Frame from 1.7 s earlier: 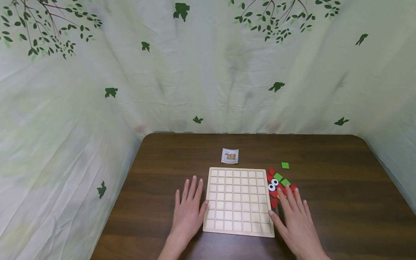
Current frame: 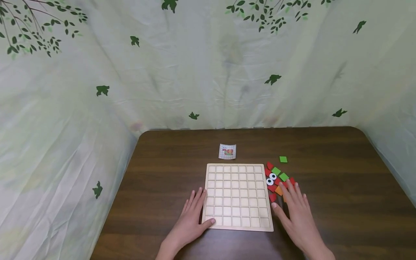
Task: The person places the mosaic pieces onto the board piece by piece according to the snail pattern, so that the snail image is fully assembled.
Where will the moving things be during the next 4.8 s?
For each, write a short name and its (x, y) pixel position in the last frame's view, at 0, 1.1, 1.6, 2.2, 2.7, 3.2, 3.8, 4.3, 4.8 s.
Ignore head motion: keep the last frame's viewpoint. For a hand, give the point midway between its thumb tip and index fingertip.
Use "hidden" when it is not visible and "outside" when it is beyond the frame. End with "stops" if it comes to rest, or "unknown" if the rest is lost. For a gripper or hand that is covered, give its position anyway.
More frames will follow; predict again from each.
white googly-eye tile: (273, 176) (273, 176) (273, 176) (273, 176) (272, 176) (270, 176) (244, 178) (226, 177) (219, 174)
right hand: (269, 193) (275, 188) (270, 181) (266, 177) (265, 177) (263, 178) (238, 179) (220, 177) (213, 174)

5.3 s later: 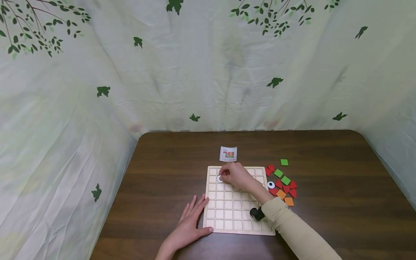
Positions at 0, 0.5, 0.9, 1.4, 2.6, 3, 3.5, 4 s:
white googly-eye tile: (271, 185) (271, 185) (271, 185) hidden (271, 184) (266, 181) (247, 182) (232, 181)
right hand: (214, 177) (215, 178) (222, 180) (244, 184) (264, 184) (259, 183) (240, 183) (227, 181)

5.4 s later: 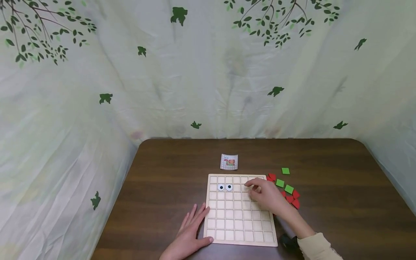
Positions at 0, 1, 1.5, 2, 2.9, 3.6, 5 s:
red quarter-circle tile: (272, 177) (272, 177) (274, 177) (278, 180) (263, 180) (230, 189) (222, 196)
right hand: (240, 189) (264, 177) (265, 177) (268, 181) (255, 179) (225, 188) (219, 194)

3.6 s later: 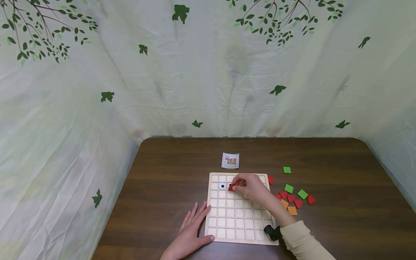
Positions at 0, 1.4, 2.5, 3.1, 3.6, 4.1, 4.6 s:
red quarter-circle tile: (231, 188) (223, 195) stops
red quarter-circle tile: (271, 180) (271, 180) (271, 180) (272, 178) (270, 178) (258, 180) (244, 184)
right hand: (227, 187) (220, 192) (263, 179) (264, 179) (263, 179) (252, 181) (236, 184)

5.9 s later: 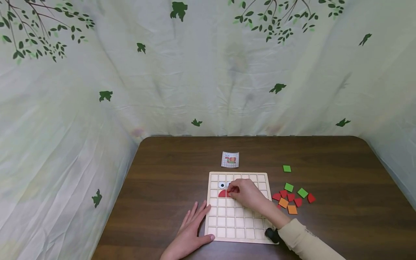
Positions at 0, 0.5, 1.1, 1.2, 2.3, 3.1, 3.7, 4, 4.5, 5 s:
green square tile: (289, 187) (289, 187) hidden hidden (287, 187) (278, 181) (253, 188) (244, 193) (233, 197) (230, 200)
right hand: (222, 194) (232, 197) (257, 190) (264, 189) (279, 187) (270, 182) (247, 187) (237, 191) (226, 195) (222, 198)

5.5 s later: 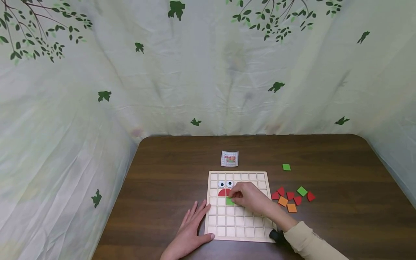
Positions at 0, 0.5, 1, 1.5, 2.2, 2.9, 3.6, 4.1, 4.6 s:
green square tile: (286, 167) (286, 167) (286, 167) (286, 168) (280, 174) (258, 191) (240, 207) (239, 210) (239, 210)
right hand: (225, 199) (245, 185) (269, 167) (277, 166) (269, 174) (251, 190) (234, 205) (233, 209) (240, 208)

